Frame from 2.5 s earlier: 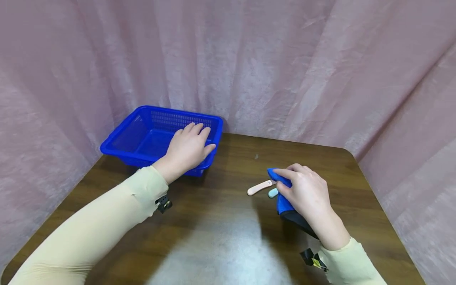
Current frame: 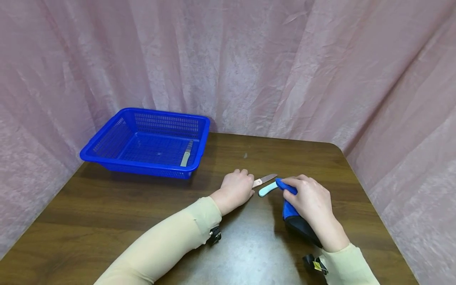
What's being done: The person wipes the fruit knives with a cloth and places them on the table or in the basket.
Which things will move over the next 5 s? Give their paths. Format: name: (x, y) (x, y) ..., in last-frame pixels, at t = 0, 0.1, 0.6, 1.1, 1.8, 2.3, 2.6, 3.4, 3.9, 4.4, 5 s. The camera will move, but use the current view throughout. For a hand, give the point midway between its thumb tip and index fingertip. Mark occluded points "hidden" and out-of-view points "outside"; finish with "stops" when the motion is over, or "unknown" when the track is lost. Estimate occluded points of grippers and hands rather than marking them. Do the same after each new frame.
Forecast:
pink-handled fruit knife: (258, 182) (258, 182) (257, 183) (258, 183) (259, 175) (252, 171) (244, 171) (234, 166) stops
blue and black cloth: (292, 211) (292, 210) (293, 211) (293, 211) (292, 209) (288, 205) (281, 202) (271, 196) (267, 195) (262, 196) (259, 197)
left hand: (249, 188) (248, 187) (246, 187) (243, 185) (246, 176) (237, 174) (229, 174) (220, 168) (219, 168) (222, 172) (223, 173)
right hand: (281, 185) (282, 185) (283, 184) (283, 184) (282, 183) (278, 177) (271, 173) (260, 167) (256, 165) (250, 166) (248, 167)

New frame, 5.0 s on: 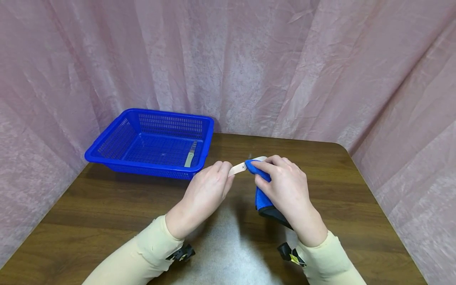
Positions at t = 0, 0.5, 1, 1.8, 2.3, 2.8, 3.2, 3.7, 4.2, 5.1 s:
blue and black cloth: (265, 198) (267, 197) (271, 194) (278, 191) (282, 189) (269, 195) (263, 198) (264, 197) (269, 194) (278, 189)
right hand: (253, 167) (255, 166) (261, 164) (270, 161) (273, 159) (259, 165) (252, 167) (253, 166) (259, 164) (271, 159)

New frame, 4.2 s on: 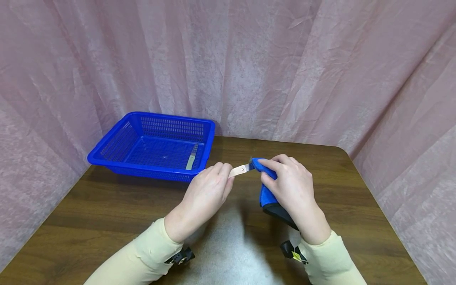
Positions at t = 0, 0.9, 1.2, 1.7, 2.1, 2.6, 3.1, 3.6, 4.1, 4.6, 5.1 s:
blue and black cloth: (270, 196) (279, 191) (281, 191) (283, 190) (282, 190) (282, 190) (281, 190) (279, 192) (272, 196) (262, 200) (258, 201)
right hand: (260, 166) (271, 161) (274, 160) (276, 159) (276, 159) (275, 159) (273, 159) (270, 160) (263, 164) (251, 168) (246, 170)

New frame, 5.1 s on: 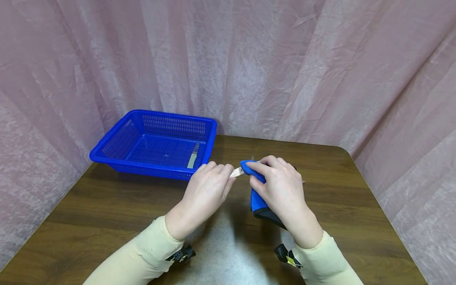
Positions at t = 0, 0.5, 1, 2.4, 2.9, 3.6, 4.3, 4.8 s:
blue and black cloth: (260, 200) (262, 199) (267, 196) (279, 190) (278, 190) (263, 199) (266, 197) (271, 194)
right hand: (248, 169) (251, 167) (256, 164) (272, 158) (270, 159) (252, 168) (256, 165) (262, 162)

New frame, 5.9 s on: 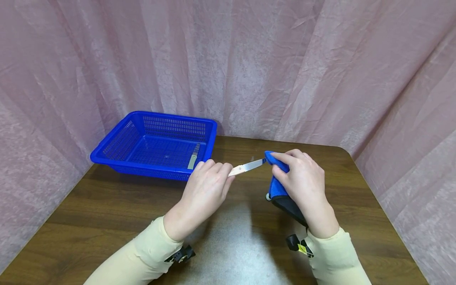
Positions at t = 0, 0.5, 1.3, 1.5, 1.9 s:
pink-handled fruit knife: (240, 169) (240, 169) (234, 165) (230, 164) (224, 159)
left hand: (229, 174) (229, 173) (224, 170) (221, 168) (214, 165)

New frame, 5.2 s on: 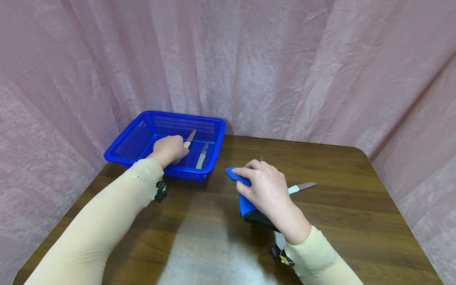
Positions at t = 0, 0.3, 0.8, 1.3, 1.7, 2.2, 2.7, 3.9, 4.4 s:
pink-handled fruit knife: (187, 143) (188, 148) (191, 151) (192, 154) (192, 155) (192, 155) (190, 158) hidden hidden
blue and black cloth: (249, 205) (250, 205) (251, 205) (252, 205) (254, 205) (255, 206) (260, 206) (282, 207) (295, 208)
left hand: (181, 153) (181, 157) (184, 158) (186, 160) (187, 162) (186, 163) (189, 154) (209, 145) (222, 148)

